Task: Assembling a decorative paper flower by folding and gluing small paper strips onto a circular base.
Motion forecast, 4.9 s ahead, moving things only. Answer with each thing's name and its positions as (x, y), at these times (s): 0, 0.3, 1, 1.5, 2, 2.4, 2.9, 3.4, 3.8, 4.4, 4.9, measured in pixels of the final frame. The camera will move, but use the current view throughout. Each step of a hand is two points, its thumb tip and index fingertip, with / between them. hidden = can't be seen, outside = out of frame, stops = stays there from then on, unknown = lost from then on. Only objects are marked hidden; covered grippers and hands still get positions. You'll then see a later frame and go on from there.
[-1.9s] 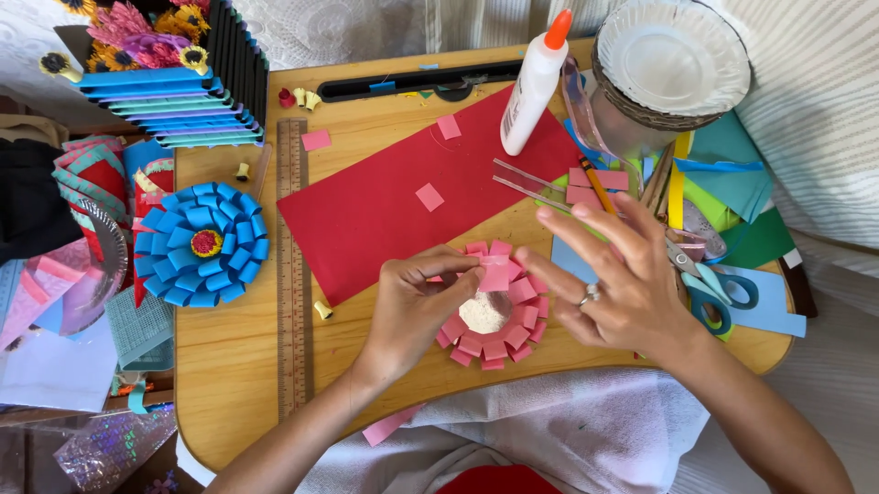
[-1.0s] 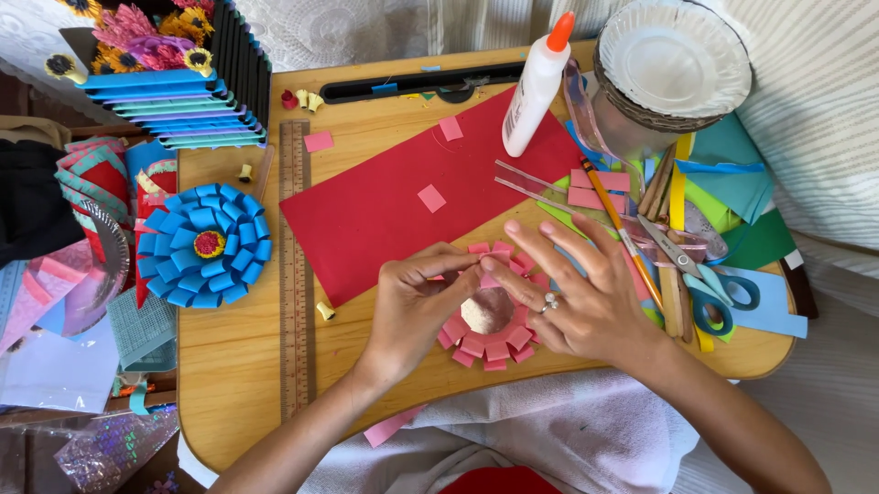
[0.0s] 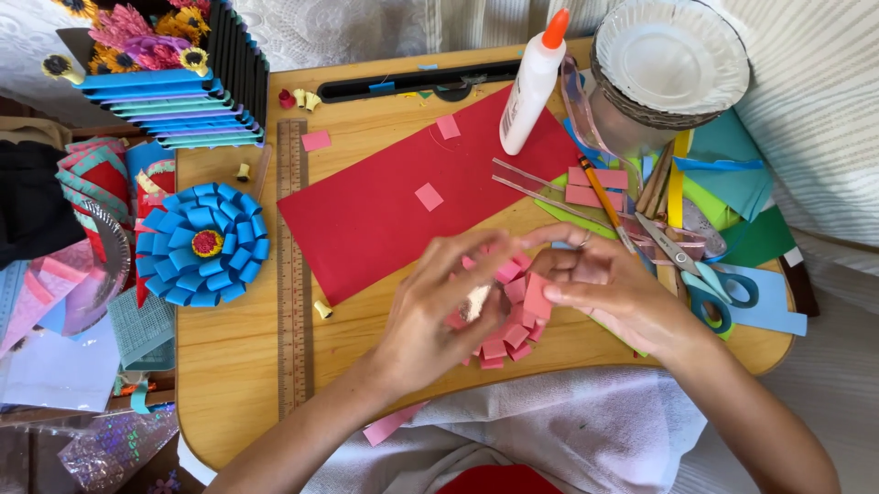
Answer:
small folded pink paper petal: (537, 295) (518, 273) (499, 282) (491, 276) hidden hidden hidden hidden hidden hidden hidden
left hand: (494, 291)/(508, 248) (471, 286)/(460, 250) (471, 285)/(482, 245) (476, 283)/(490, 242) (482, 287)/(487, 243) (477, 274)/(476, 233) (479, 271)/(476, 237) (471, 267)/(466, 230) (468, 267)/(466, 228) (479, 268)/(479, 243) (467, 272)/(476, 264)
right hand: (544, 293)/(523, 245) (529, 279)/(519, 221) (514, 287)/(482, 227) (497, 283)/(467, 227) (488, 272)/(465, 219) (492, 282)/(500, 191) (490, 274)/(491, 189) (497, 248)/(493, 207) (498, 250)/(497, 204) (485, 268)/(488, 194) (480, 268)/(485, 193)

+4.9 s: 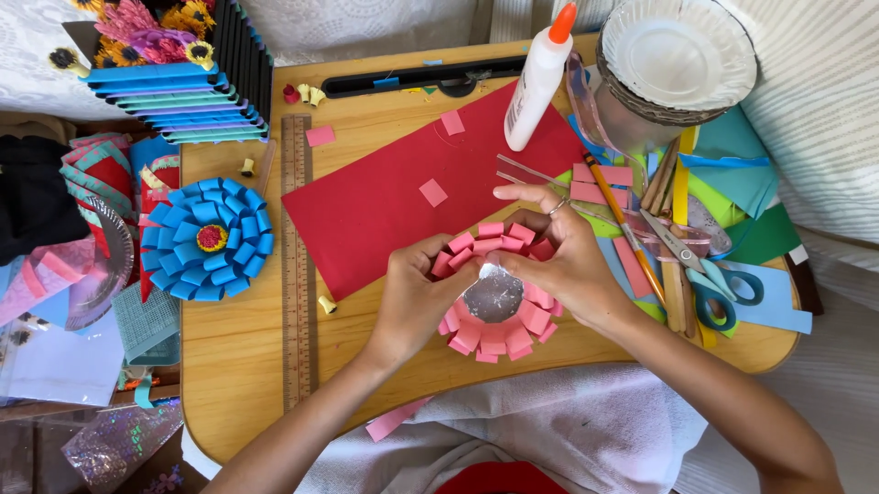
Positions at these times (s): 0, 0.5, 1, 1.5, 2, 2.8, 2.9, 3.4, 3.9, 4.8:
pink paper flower on round base: (496, 292) (490, 281) (496, 284) (488, 267) (501, 299) (500, 303) (498, 306) (493, 310) (496, 297) (528, 326)
left hand: (474, 267)/(482, 260) (488, 274)/(493, 259) (479, 258)/(476, 256) (461, 245)/(464, 238) (488, 278)/(499, 244) (478, 282)/(480, 280) (479, 282)/(477, 284) (486, 274)/(493, 281) (487, 265)/(493, 272) (521, 318)/(516, 310)
right hand: (487, 264)/(492, 189) (500, 276)/(508, 195) (505, 260)/(506, 154) (560, 231)/(550, 178) (486, 257)/(476, 210) (483, 270)/(475, 223) (482, 269)/(475, 224) (481, 262)/(470, 230) (554, 236)/(553, 192) (537, 317)/(578, 255)

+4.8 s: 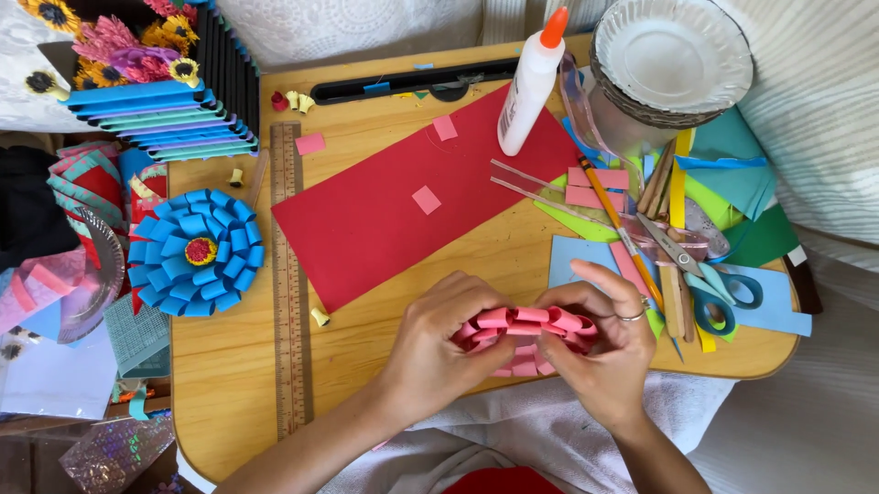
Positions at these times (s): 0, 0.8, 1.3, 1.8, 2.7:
pink paper flower on round base: (525, 338) (516, 331) (515, 333) (515, 337) (549, 396)
left hand: (517, 330)/(511, 322) (501, 319)/(501, 315) (494, 317)/(497, 316) (504, 321)/(499, 315) (532, 389)/(534, 388)
right hand: (534, 327)/(574, 263) (518, 314)/(553, 242) (516, 314)/(552, 239) (520, 320)/(558, 244) (567, 426)/(648, 418)

